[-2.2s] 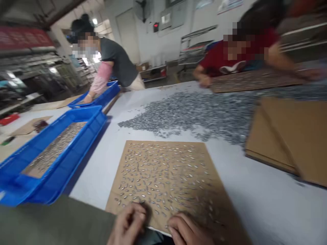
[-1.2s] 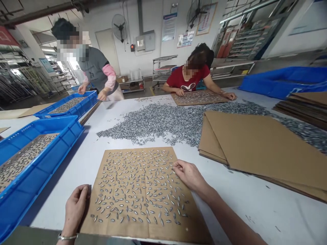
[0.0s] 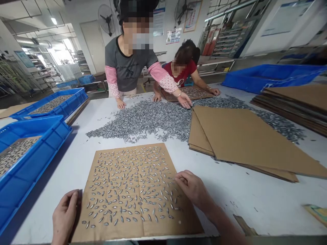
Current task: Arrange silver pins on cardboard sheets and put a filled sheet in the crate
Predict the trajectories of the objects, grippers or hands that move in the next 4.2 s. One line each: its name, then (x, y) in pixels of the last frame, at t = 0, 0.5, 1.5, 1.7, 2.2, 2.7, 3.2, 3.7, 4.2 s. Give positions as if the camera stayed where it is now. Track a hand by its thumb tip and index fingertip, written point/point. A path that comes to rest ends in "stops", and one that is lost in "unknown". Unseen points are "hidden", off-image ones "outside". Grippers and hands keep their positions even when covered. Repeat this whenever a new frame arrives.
left hand: (78, 193)/(78, 194) (77, 194)/(77, 195) (69, 198)/(68, 196) (66, 201)/(66, 199) (71, 202)/(71, 202) stops
right hand: (177, 177)/(177, 182) (175, 169)/(173, 172) (173, 159)/(171, 162) (175, 160)/(174, 165) (170, 163)/(169, 167) (164, 163)/(165, 169) (165, 165)/(165, 170) (161, 158)/(163, 163) (160, 161)/(162, 165)

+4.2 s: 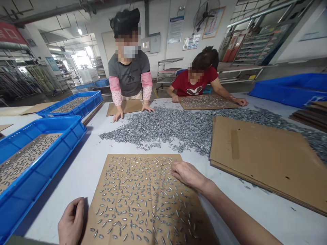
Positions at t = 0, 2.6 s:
left hand: (83, 203)/(83, 203) (101, 180)/(98, 181)
right hand: (175, 173)/(177, 178) (194, 186)/(193, 192)

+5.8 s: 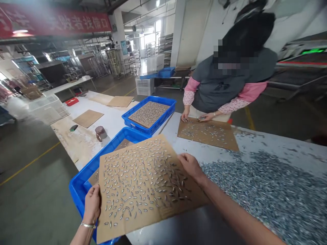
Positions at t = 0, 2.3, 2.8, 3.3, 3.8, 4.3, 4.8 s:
cardboard sheet filled with silver pins: (142, 182) (127, 176) stops
left hand: (102, 183)/(102, 186) (103, 198)/(101, 201) (102, 197)/(101, 200) unknown
right hand: (178, 155)/(178, 160) (142, 147)/(141, 149) (141, 147)/(140, 149) (152, 159)/(152, 161) (152, 160)/(152, 162) stops

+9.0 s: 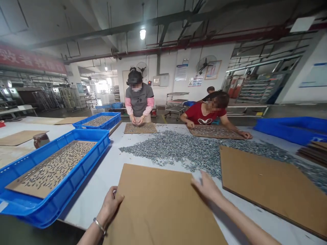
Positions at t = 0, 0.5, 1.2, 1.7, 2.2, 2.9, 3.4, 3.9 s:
plain brown cardboard sheet: (161, 211) (164, 200) (170, 203) stops
handful of silver pins: hidden hidden hidden (160, 154) (166, 173) (167, 199) (166, 197) (167, 194)
left hand: (126, 193)/(122, 190) (150, 198)/(147, 180) (158, 199)/(154, 179) (158, 196)/(154, 180) (152, 183)/(150, 173) (151, 195)/(155, 196) (150, 206)/(155, 207) (160, 182)/(167, 184)
right hand: (193, 177)/(197, 171) (182, 184)/(184, 174) (152, 153)/(153, 151) (156, 152)/(157, 152) (160, 165)/(160, 167) (185, 195)/(181, 196) (177, 195)/(170, 194) (184, 199)/(180, 200)

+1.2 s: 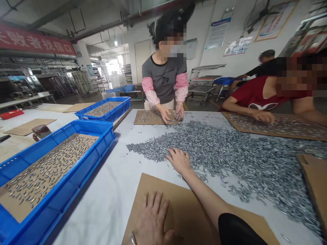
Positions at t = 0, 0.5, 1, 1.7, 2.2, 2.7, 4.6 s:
handful of silver pins: hidden (178, 157) (190, 195) (192, 244) (191, 244) (191, 235) (183, 237)
left hand: (176, 235)/(170, 200) (177, 232)/(169, 200) (167, 208)/(164, 190) (165, 233)/(171, 232) outside (179, 210)/(191, 214) (162, 229)/(168, 228)
right hand: (167, 154)/(168, 151) (173, 154)/(175, 153) (180, 180)/(181, 183) (225, 243)/(217, 241) (212, 242)/(197, 233) outside (201, 229)/(193, 227)

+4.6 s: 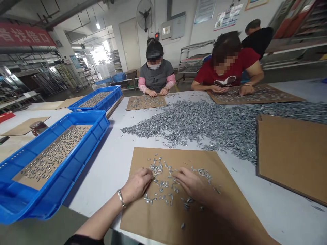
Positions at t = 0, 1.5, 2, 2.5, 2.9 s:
handful of silver pins: (166, 184) (197, 166) stops
handful of silver pins: hidden hidden hidden (183, 129) (193, 140)
right hand: (180, 177)/(175, 178) (195, 143)/(203, 133) (189, 135)/(206, 129) (179, 130)/(180, 128) (186, 134)/(185, 137)

